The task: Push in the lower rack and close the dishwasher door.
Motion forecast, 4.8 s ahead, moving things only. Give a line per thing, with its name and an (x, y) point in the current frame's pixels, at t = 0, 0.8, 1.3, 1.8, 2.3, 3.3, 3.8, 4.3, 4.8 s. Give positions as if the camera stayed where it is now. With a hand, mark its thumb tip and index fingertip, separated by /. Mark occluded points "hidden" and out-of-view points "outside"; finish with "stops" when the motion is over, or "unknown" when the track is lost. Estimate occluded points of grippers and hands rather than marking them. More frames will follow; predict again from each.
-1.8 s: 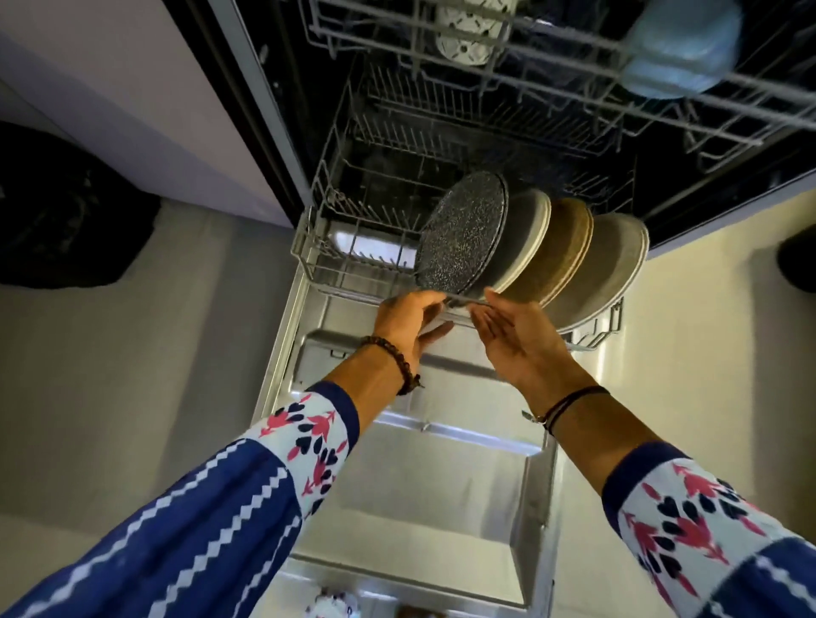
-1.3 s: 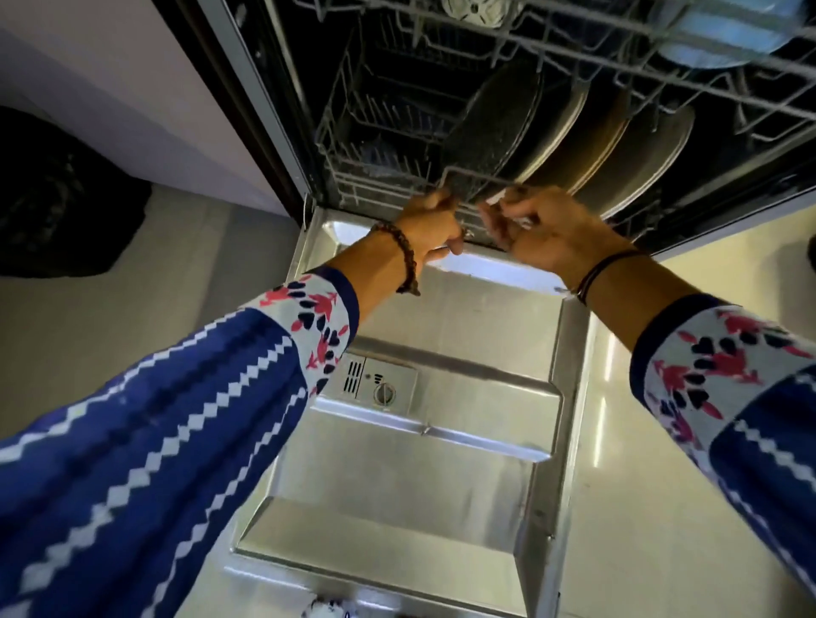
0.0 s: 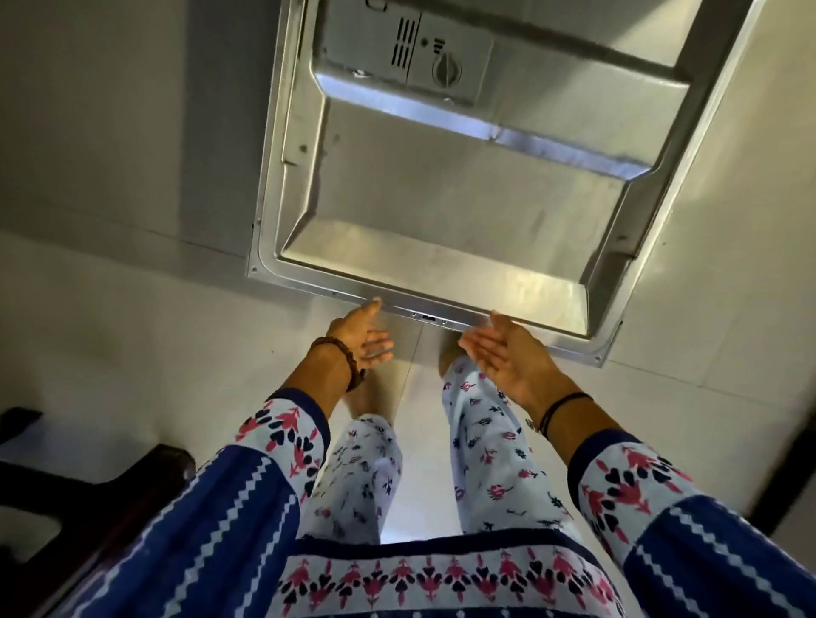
steel dishwasher door: (478, 140) (482, 142) (588, 12) hidden hidden hidden hidden hidden hidden
left hand: (385, 302)/(382, 329) (378, 289)/(378, 291) (293, 118)/(297, 256) unknown
right hand: (486, 315)/(468, 334) (497, 320)/(490, 325) (812, 271)/(657, 295) unknown

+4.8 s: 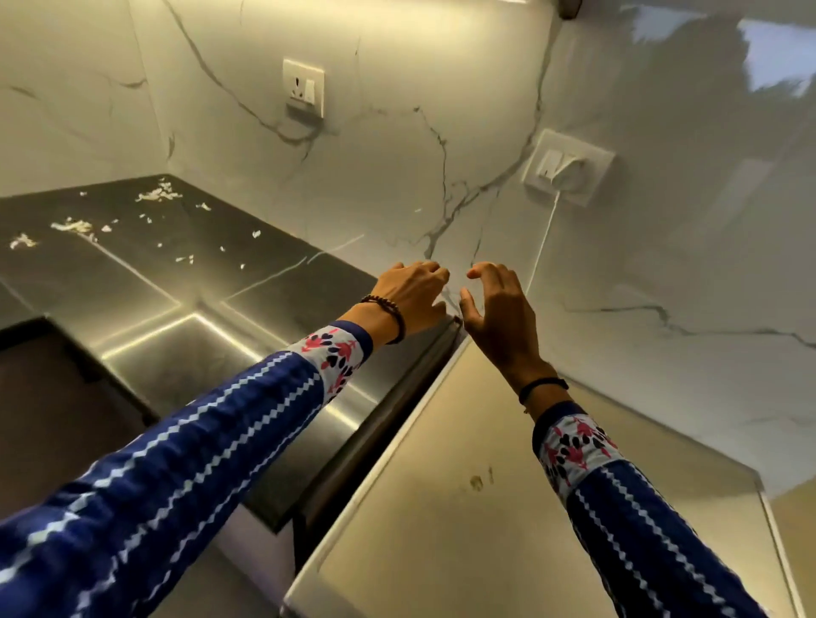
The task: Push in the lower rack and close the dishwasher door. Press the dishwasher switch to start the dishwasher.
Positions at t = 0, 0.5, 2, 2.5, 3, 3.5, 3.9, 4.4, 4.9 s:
left hand: (446, 295)/(444, 276) (473, 205)/(478, 187) (459, 323)/(473, 288) (360, 552)/(391, 501) outside/(322, 573) (292, 613)/(338, 579) outside/(341, 583) outside/(339, 580) outside/(335, 581)
right hand: (466, 293)/(473, 277) (490, 220)/(500, 195) (453, 335)/(473, 322) (358, 555)/(376, 536) outside outside outside outside outside

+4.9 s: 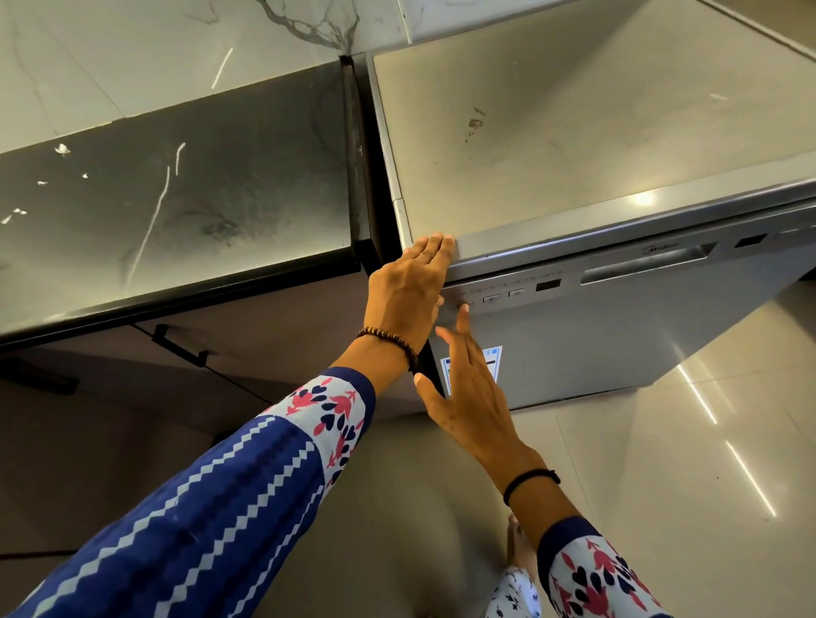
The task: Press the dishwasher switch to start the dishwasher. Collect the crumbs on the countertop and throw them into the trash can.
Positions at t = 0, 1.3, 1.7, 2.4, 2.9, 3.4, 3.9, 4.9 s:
left hand: (433, 308)/(439, 245) (426, 282)/(443, 236) (428, 300)/(446, 260) (244, 327)/(248, 287) (25, 273)/(27, 246) outside outside outside
right hand: (414, 373)/(434, 324) (450, 342)/(466, 328) (447, 347)/(467, 338) (242, 332)/(261, 311) (26, 264)/(34, 252) outside outside outside/(32, 169)

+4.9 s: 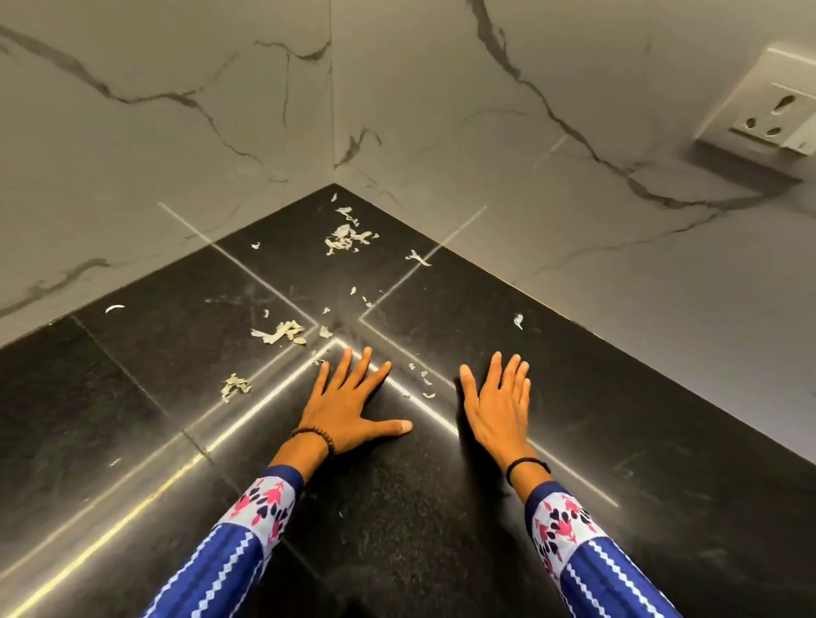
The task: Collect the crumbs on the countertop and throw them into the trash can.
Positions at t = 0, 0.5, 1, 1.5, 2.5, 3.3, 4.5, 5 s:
pile of white crumbs: (319, 287) (313, 299) (322, 296) (319, 307) (327, 306) (336, 311) (322, 355) (339, 421)
left hand: (409, 426)/(390, 359) (356, 384)/(333, 341) (357, 370)/(339, 335) (318, 379)/(284, 340) (304, 297)/(288, 273) (301, 240)/(284, 218) (324, 327)/(311, 300) (339, 405)/(324, 367)
right hand: (467, 370)/(504, 353) (456, 319)/(487, 307) (387, 343)/(405, 316) (362, 343)/(391, 322) (320, 305)/(340, 280) (339, 215)/(350, 200) (317, 338)/(309, 306) (331, 414)/(320, 371)

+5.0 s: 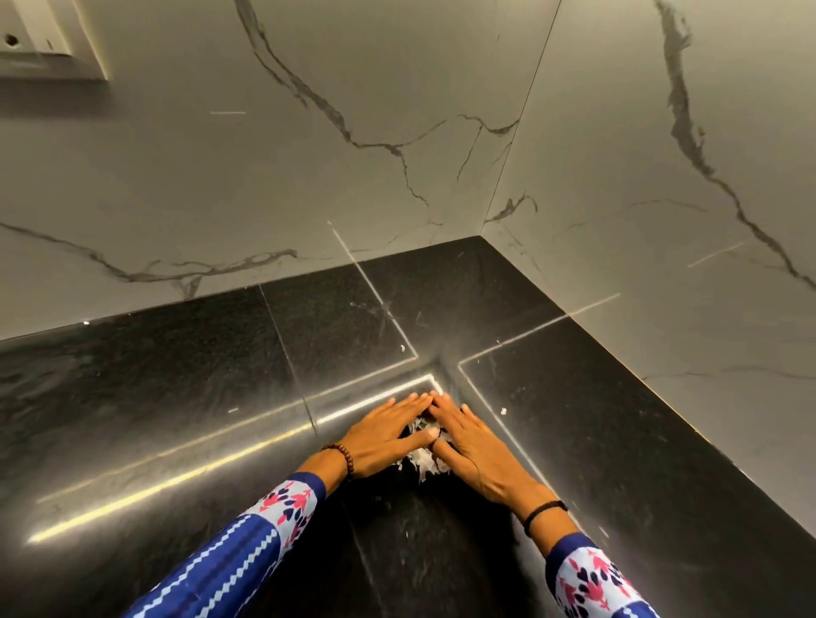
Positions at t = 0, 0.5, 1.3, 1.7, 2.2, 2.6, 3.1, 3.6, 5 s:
pile of white crumbs: (425, 449) (430, 444) (426, 447) (416, 493) (415, 492) (413, 486) (419, 482) (439, 556) outside
left hand: (437, 430)/(431, 392) (418, 371)/(402, 340) (426, 407)/(431, 385) (425, 471)/(430, 437) (388, 535)/(388, 440) (405, 492)/(416, 457) (406, 481)/(416, 476) (422, 560)/(431, 550) outside
right hand: (427, 437)/(427, 394) (464, 418)/(469, 381) (433, 427)/(435, 387) (409, 490)/(425, 433) (394, 548)/(451, 464) (396, 509)/(419, 471) (427, 494)/(429, 486) (449, 575)/(449, 565) outside

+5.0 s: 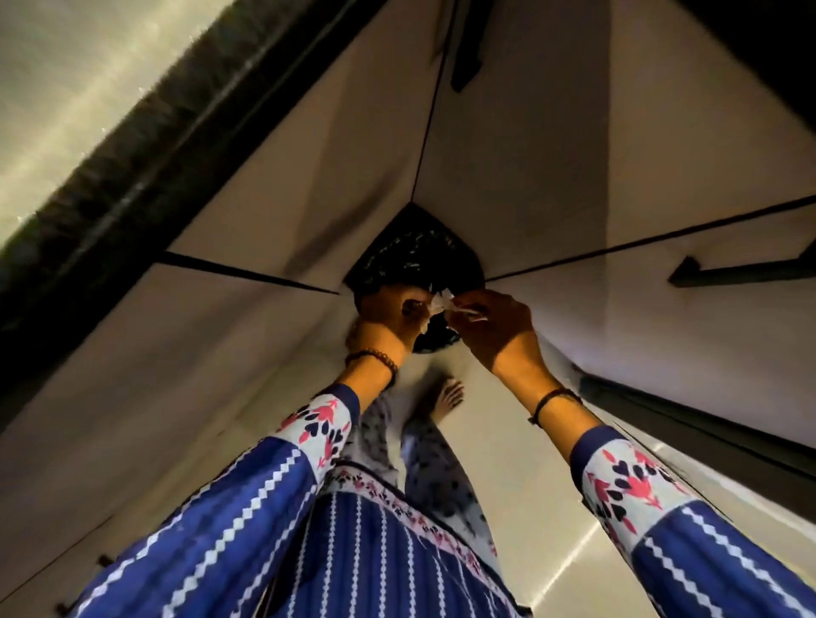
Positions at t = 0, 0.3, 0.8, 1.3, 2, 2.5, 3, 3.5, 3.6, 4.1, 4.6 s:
left hand: (422, 308)/(426, 302) (434, 299)/(428, 295) (423, 301)/(426, 291) (441, 310)/(441, 276) (771, 82)/outside outside outside outside outside unknown
right hand: (451, 313)/(451, 305) (447, 304)/(444, 294) (454, 296)/(445, 292) (464, 303)/(464, 285) outside outside outside outside outside outside outside

